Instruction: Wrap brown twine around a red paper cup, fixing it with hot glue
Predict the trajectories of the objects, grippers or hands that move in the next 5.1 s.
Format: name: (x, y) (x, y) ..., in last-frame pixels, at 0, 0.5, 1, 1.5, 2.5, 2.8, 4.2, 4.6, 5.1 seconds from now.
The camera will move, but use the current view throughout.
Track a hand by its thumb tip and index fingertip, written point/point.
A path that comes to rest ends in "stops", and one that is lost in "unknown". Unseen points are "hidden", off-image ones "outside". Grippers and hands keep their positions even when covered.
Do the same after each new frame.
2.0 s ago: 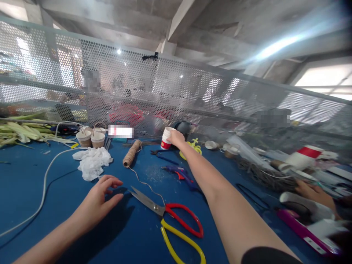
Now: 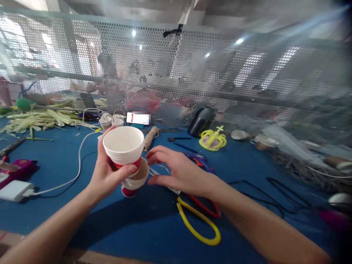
red and white paper cup: (124, 147) (131, 154) (142, 132) (133, 152) (133, 158) (137, 162) (159, 173) (146, 162) (146, 164)
stack of red and white paper cups: (134, 180) (132, 176) (135, 172) (132, 185) (191, 121) (189, 123) (190, 128) stops
blue hot glue gun: (200, 161) (200, 161) (200, 161) (200, 161) (200, 161) (200, 161) (200, 161) (197, 160) (206, 152)
left hand: (136, 163)/(112, 126) (141, 166)/(128, 134) (147, 170)/(138, 145) (135, 167)/(133, 141) (145, 167)/(134, 149) (147, 167)/(136, 150) (160, 175)/(159, 171) (142, 161)/(144, 159) (148, 169)/(147, 163)
right hand: (148, 184)/(147, 169) (139, 156)/(139, 162) (163, 118)/(159, 127) (153, 137)/(149, 133) (190, 122)/(197, 117) (186, 123)/(193, 118) (174, 159)/(170, 167) (199, 160)/(200, 158) (195, 163)/(195, 165)

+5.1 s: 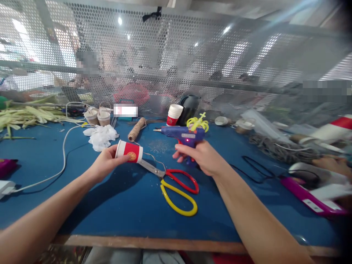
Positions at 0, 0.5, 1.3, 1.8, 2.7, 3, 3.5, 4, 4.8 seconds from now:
blue hot glue gun: (184, 135) (175, 159) (175, 158) (176, 161) (178, 159) (178, 160) (181, 158) stops
right hand: (175, 146)/(175, 148) (165, 170)/(173, 178) (167, 167)/(168, 172) (166, 169)/(172, 174) (168, 166)/(171, 172) (168, 168)/(171, 172) (170, 167)/(173, 173) (171, 167)/(176, 176) (170, 166)/(182, 183)

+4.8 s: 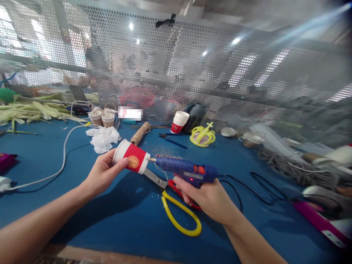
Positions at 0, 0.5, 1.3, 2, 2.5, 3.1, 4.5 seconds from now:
blue hot glue gun: (189, 169) (190, 168) (184, 175) (189, 166) (184, 176) (189, 166) (186, 172)
left hand: (130, 158)/(131, 154) (127, 158)/(131, 154) (126, 156)/(130, 152) (126, 157)/(130, 150) (127, 155)/(131, 152) (125, 157)/(129, 150) (123, 156)/(128, 146)
right hand: (174, 178)/(187, 198) (175, 176)/(188, 199) (170, 184)/(175, 193) (174, 173)/(181, 194) (170, 184)/(172, 189) (175, 174)/(179, 192) (172, 179)/(176, 194)

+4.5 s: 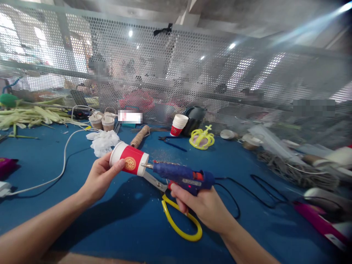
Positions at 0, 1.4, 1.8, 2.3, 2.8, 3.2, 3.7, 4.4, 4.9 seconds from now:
blue hot glue gun: (185, 175) (182, 174) (180, 179) (185, 169) (184, 175) (180, 179) (186, 167) (193, 154) (185, 153)
left hand: (123, 160)/(128, 150) (125, 159)/(128, 152) (124, 158)/(127, 153) (124, 161)/(127, 153) (124, 158)/(127, 153) (124, 159)/(127, 155) (123, 166)/(125, 157) (121, 160)/(125, 153) (123, 156)/(124, 151)
right hand: (172, 183)/(176, 198) (166, 181)/(172, 200) (165, 186)/(171, 201) (171, 177)/(172, 190) (168, 183)/(173, 199) (166, 187)/(172, 202) (173, 175)/(174, 189) (181, 163)/(177, 166) (181, 154)/(180, 156)

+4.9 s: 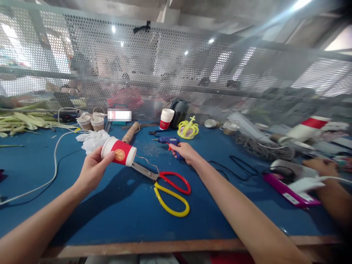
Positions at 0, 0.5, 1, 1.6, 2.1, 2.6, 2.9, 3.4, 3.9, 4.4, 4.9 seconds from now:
red and white paper cup: (119, 152) (126, 147) (147, 147) (146, 153) (146, 156) (135, 175) (134, 177) (125, 168) (134, 183) (131, 168) (131, 170)
scissors with red and yellow handles: (155, 177) (155, 177) (155, 177) (155, 177) (155, 177) (155, 177) (155, 177) (169, 171) (180, 166) stops
brown twine strand: (146, 160) (146, 160) (164, 152) (164, 141) (161, 146) (144, 152) (146, 152) (136, 146) (138, 148) (138, 153) (138, 160)
left hand: (114, 151)/(115, 146) (122, 143)/(124, 140) (147, 147)/(149, 144) (146, 146)/(145, 147) (147, 149)/(148, 144) (145, 156)/(149, 151) (143, 153)/(142, 156) (130, 144)/(129, 147) (140, 157)/(139, 160) (132, 151)/(133, 151) (132, 157)/(134, 159)
right hand: (170, 145)/(169, 147) (164, 150)/(165, 153) (163, 149)/(162, 149) (165, 138)/(165, 141) (166, 140)/(161, 142) (148, 158)/(145, 160) (152, 163)/(146, 157) (172, 176)/(169, 170) (140, 156)/(136, 163) (146, 161)/(143, 161) (143, 172)/(141, 175)

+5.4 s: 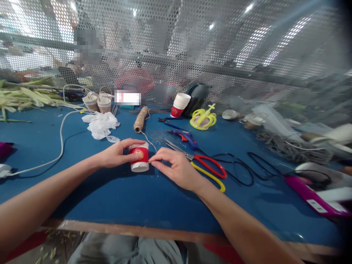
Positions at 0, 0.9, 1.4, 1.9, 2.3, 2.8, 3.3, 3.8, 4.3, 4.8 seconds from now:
left hand: (140, 155)/(147, 143) (135, 170)/(146, 142) (136, 169)/(145, 142) stops

